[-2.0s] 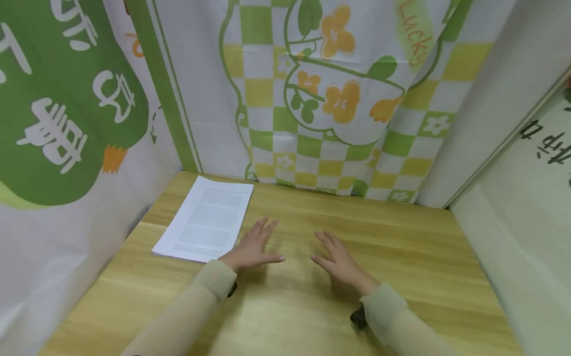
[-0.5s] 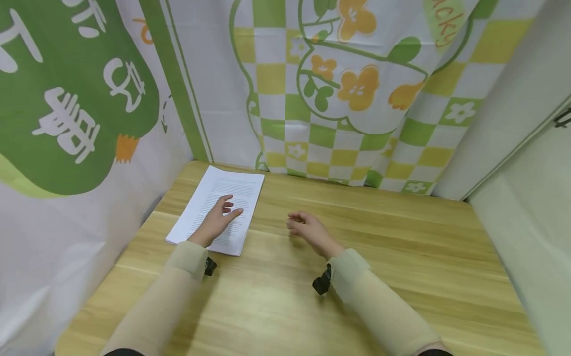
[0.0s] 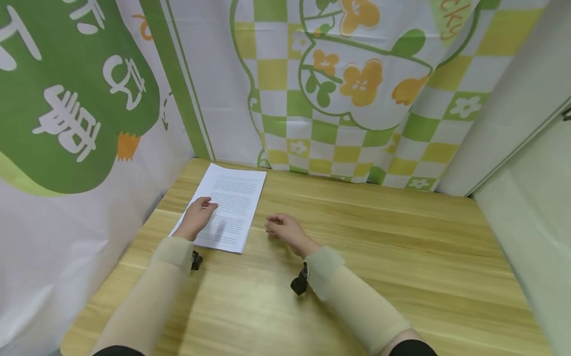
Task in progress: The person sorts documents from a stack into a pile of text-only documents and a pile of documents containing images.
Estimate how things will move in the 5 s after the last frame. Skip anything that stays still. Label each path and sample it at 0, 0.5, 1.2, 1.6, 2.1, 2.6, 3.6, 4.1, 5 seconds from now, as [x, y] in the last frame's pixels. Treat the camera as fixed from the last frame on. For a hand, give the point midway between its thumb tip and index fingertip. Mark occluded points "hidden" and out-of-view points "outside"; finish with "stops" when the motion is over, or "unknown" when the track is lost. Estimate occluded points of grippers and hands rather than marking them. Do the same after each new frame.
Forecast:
left hand: [219, 201] [200, 201] [200, 202] [199, 205] [201, 208] [202, 208] [196, 204] [192, 204] [199, 217]
right hand: [271, 220] [261, 220] [254, 223] [254, 223] [252, 223] [253, 223] [254, 222] [257, 219] [262, 221]

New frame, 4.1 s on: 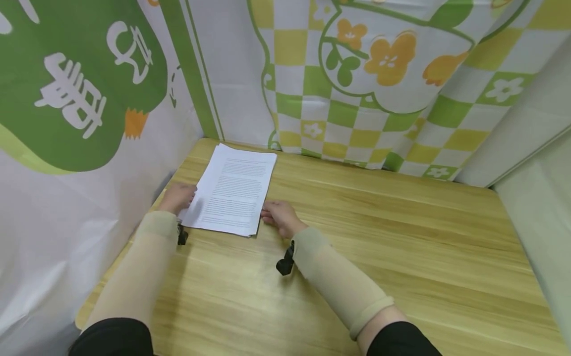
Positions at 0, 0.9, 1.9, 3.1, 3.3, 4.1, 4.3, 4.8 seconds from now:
printed text sheet: [234, 189] [236, 190] [263, 185] [317, 202] [321, 206] stops
left hand: [201, 188] [208, 202] [232, 196] [284, 208] [290, 209] [296, 210] [297, 210] [291, 205]
right hand: [268, 205] [273, 207] [305, 208] [359, 226] [363, 228] [366, 230] [367, 231] [370, 226]

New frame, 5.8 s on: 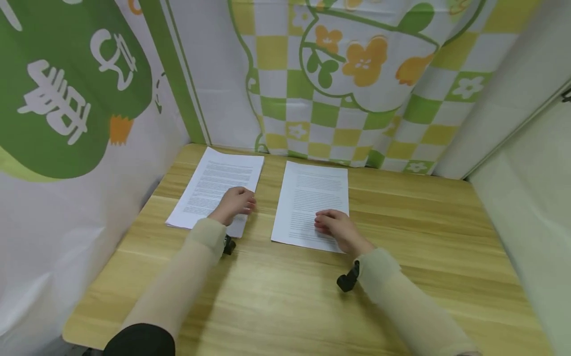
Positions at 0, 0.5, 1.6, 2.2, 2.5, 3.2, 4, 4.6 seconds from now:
printed text sheet: [219, 188] [219, 188] [219, 188] [217, 190] [217, 190] [225, 193] [230, 197] [236, 194]
left hand: [258, 195] [212, 187] [189, 198] [189, 198] [190, 198] [189, 202] [198, 201] [205, 201]
right hand: [321, 216] [293, 212] [254, 217] [250, 217] [250, 217] [261, 214] [266, 216] [279, 218]

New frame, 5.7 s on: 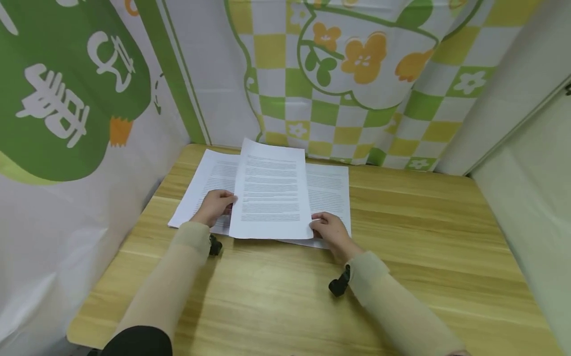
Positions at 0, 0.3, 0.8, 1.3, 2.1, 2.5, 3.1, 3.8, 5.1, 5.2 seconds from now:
printed text sheet: [271, 191] [282, 191] [301, 196] [314, 202] stops
left hand: [242, 198] [252, 196] [270, 200] [282, 201] [285, 202] [285, 201] [285, 202] [277, 196] [213, 191] [209, 191]
right hand: [315, 221] [324, 223] [344, 227] [356, 232] [356, 231] [355, 232] [355, 232] [356, 224] [308, 212] [303, 212]

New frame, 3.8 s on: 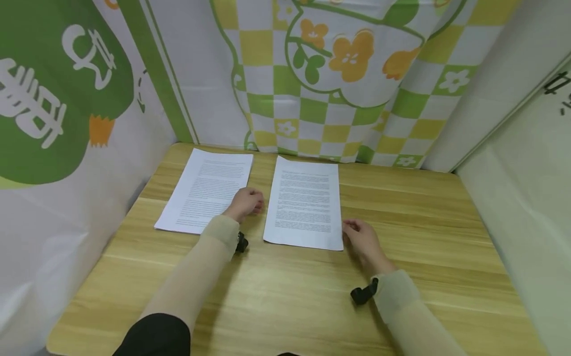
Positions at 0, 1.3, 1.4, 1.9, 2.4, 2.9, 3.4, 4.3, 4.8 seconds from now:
left hand: [267, 195] [201, 191] [197, 191] [180, 189] [171, 198] [174, 199] [174, 200] [183, 200] [180, 199]
right hand: [345, 222] [297, 211] [293, 211] [265, 216] [250, 222] [244, 223] [235, 225] [236, 225] [245, 223]

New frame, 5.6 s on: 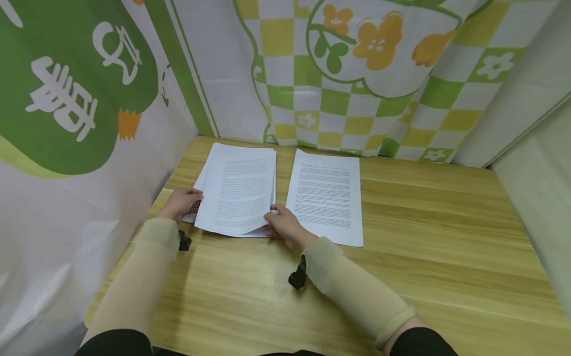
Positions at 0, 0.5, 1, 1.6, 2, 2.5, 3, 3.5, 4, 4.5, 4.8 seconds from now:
printed text sheet: [237, 190] [237, 192] [237, 191] [236, 189] [237, 185] [233, 178] [241, 165] [251, 184] [270, 189] [288, 188] [299, 188]
left hand: [209, 194] [211, 194] [211, 195] [210, 187] [218, 176] [222, 162] [214, 160] [219, 180] [236, 183] [255, 181] [267, 180]
right hand: [271, 211] [276, 210] [274, 212] [275, 214] [273, 216] [263, 218] [279, 206] [296, 207] [315, 217] [333, 219] [344, 220]

